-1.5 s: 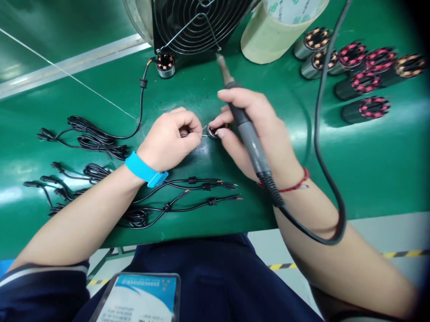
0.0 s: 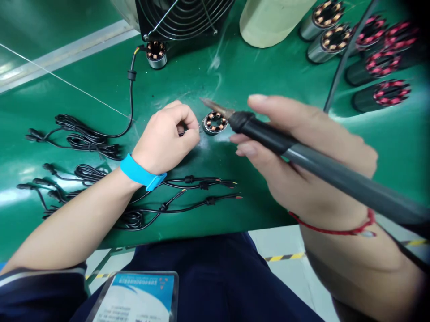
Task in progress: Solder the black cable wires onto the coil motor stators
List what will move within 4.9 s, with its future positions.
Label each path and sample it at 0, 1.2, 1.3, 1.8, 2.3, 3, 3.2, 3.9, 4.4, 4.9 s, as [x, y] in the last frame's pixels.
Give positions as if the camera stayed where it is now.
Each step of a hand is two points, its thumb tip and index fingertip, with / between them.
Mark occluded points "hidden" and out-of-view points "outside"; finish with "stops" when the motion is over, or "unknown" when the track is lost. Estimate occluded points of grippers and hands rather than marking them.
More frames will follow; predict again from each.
soldering iron with gray handle: [316, 163] [248, 115] [247, 113] [228, 127] [227, 131] [229, 127] [231, 126] [219, 125] [248, 117] [246, 124]
copper coil stator: [215, 123] [216, 124] [216, 122] [214, 131] [212, 131] [210, 137] [211, 136] [209, 123] [160, 82] [164, 82]
bundled black cable: [93, 174] [90, 174] [89, 174] [83, 173] [84, 173] [85, 173] [84, 174] [79, 177] [84, 147] [90, 151]
left hand: [187, 134]/[192, 138] [196, 133]/[201, 128] [193, 136]/[200, 124] [192, 121]/[187, 130] [192, 121]/[188, 136] [195, 126]/[193, 131] [196, 123]/[190, 131] [193, 127]/[190, 138] [168, 90]/[149, 59] [186, 83]/[156, 76]
right hand: [241, 147]/[245, 102] [225, 124]/[217, 88] [222, 128]/[216, 87] [204, 136]/[199, 102] [210, 134]/[198, 101] [210, 129]/[199, 97] [216, 128]/[202, 96] [206, 128]/[195, 100] [223, 123]/[223, 84] [222, 121]/[219, 93]

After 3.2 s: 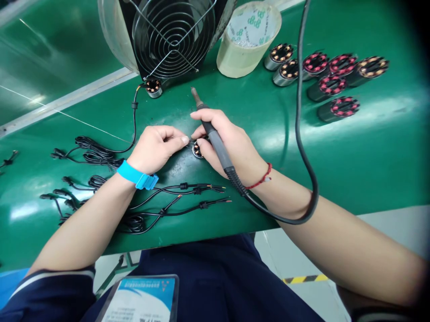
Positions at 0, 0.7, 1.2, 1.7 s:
soldering iron with gray handle: [215, 140] [206, 140] [227, 134] [227, 139]
copper coil stator: [199, 149] [197, 139] [158, 109] [162, 108]
bundled black cable: [99, 182] [96, 185] [98, 162] [103, 164]
left hand: [187, 139]/[184, 145] [185, 143]/[184, 151] [166, 114]/[150, 92] [179, 108]/[156, 103]
right hand: [204, 143]/[190, 119] [196, 143]/[185, 122] [208, 139]/[205, 110] [207, 137]/[203, 116]

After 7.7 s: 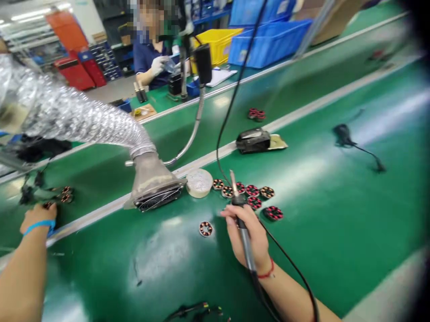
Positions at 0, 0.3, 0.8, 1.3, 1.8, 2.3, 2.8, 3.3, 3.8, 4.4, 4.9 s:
soldering iron with gray handle: [243, 231] [271, 235] [297, 245] [255, 247] [261, 240] [253, 226] [258, 251] [247, 248] [255, 251] [218, 242] [210, 242]
copper coil stator: [206, 229] [206, 229] [206, 229] [231, 218] stops
copper coil stator: [48, 207] [24, 218] [201, 242] [226, 233] [217, 269] stops
copper coil stator: [239, 228] [239, 228] [239, 228] [243, 243] [236, 229] [238, 224] hidden hidden hidden [208, 236] [196, 241]
bundled black cable: hidden hidden hidden hidden outside outside outside [98, 293] [86, 297] [90, 296] [97, 296]
bundled black cable: hidden hidden hidden hidden outside outside outside [97, 308] [92, 315] outside outside
thin silver solder wire: hidden [54, 260] [54, 260] [54, 260] [43, 265] outside outside [5, 318] [70, 278] [91, 261] [91, 261]
left hand: [65, 204]/[52, 207] [48, 223]/[38, 207] [198, 241]/[194, 224] [233, 232]/[220, 217] [100, 239]/[95, 234] [103, 290]/[110, 289] outside outside/[93, 293] [142, 253]/[141, 253] [164, 254]/[162, 243] [178, 293]/[181, 286]
right hand: [229, 218]/[224, 208] [248, 216]/[249, 203] [269, 234]/[266, 217] [242, 251]/[239, 239] [240, 243]/[243, 222] [238, 236]/[236, 211] [241, 247]/[232, 227] [232, 249]/[224, 227] [236, 254]/[228, 233] [211, 242]/[201, 231] [197, 248]/[197, 224]

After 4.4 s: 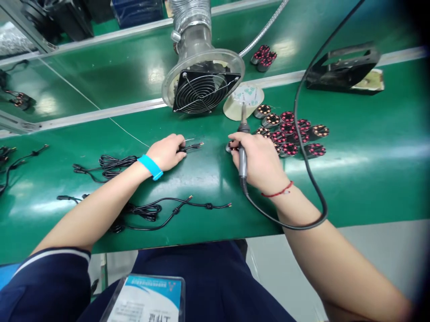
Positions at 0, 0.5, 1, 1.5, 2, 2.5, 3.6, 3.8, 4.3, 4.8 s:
soldering iron with gray handle: [243, 152] [233, 151] [214, 161] [214, 161] [229, 156] [224, 157] [220, 161] [221, 162] [224, 160] [228, 158]
copper coil stator: [232, 146] [216, 150] [199, 159] [202, 159] [207, 154] [208, 154] [203, 158] [204, 158] [206, 157] [211, 154]
left hand: [183, 153]/[181, 148] [190, 179]/[192, 177] [194, 161]/[190, 160] [191, 157]/[189, 161] [199, 159]/[196, 156] [187, 148]/[186, 149] [192, 152]/[187, 154] [194, 146]/[188, 152] [198, 158]/[190, 161] [194, 161]/[192, 160]
right hand: [234, 151]/[227, 140] [216, 155]/[225, 135] [199, 169]/[199, 149] [201, 167]/[200, 147] [201, 165]/[216, 139] [204, 164]/[211, 141] [205, 167]/[203, 149] [205, 167]/[203, 148] [206, 167]/[208, 145] [212, 164]/[211, 142]

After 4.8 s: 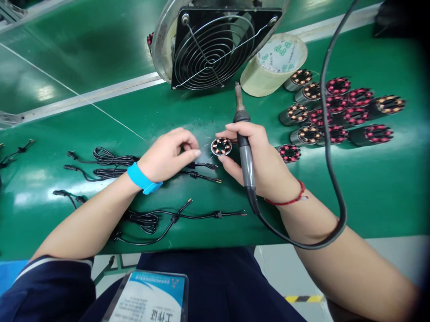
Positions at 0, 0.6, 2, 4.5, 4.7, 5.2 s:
soldering iron with gray handle: [245, 150] [258, 149] [248, 155] [279, 157] [261, 161] [232, 149]
left hand: [198, 155]/[196, 153] [203, 156]/[197, 159] [212, 163]/[207, 165] [202, 144]/[200, 151] stops
right hand: [222, 158]/[222, 130] [224, 151]/[237, 124] [212, 160]/[228, 137] [239, 154]/[245, 124] [231, 144]/[230, 121] [213, 147]/[206, 128]

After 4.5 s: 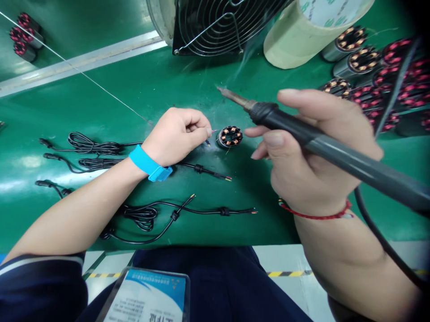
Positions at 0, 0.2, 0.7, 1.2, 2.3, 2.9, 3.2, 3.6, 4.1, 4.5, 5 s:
soldering iron with gray handle: [326, 148] [295, 153] [248, 137] [240, 144] [258, 139] [253, 141] [251, 135] [356, 153] [355, 158] [354, 159] [342, 157]
copper coil stator: [230, 138] [230, 138] [225, 140] [226, 143] [230, 141] [237, 140] [235, 135] [240, 138] stops
bundled black cable: [95, 145] [95, 145] [92, 146] [92, 146] [92, 146] [96, 146] [97, 147] [100, 146] [104, 145] stops
left hand: [208, 130]/[205, 139] [208, 130]/[206, 140] [205, 132]/[206, 141] [199, 128]/[201, 130] [202, 140]/[203, 146] [200, 137]/[201, 143] [201, 135]/[202, 142] [203, 136]/[203, 143] [209, 136]/[204, 142] [207, 134]/[203, 141] [213, 132]/[202, 141]
right hand: [259, 143]/[279, 98] [250, 130]/[256, 94] [223, 133]/[215, 108] [216, 150]/[212, 120] [225, 143]/[227, 109] [220, 139]/[221, 111] [224, 135]/[226, 104] [282, 129]/[280, 105] [298, 140]/[274, 139] [298, 141]/[272, 142] [262, 140]/[273, 99]

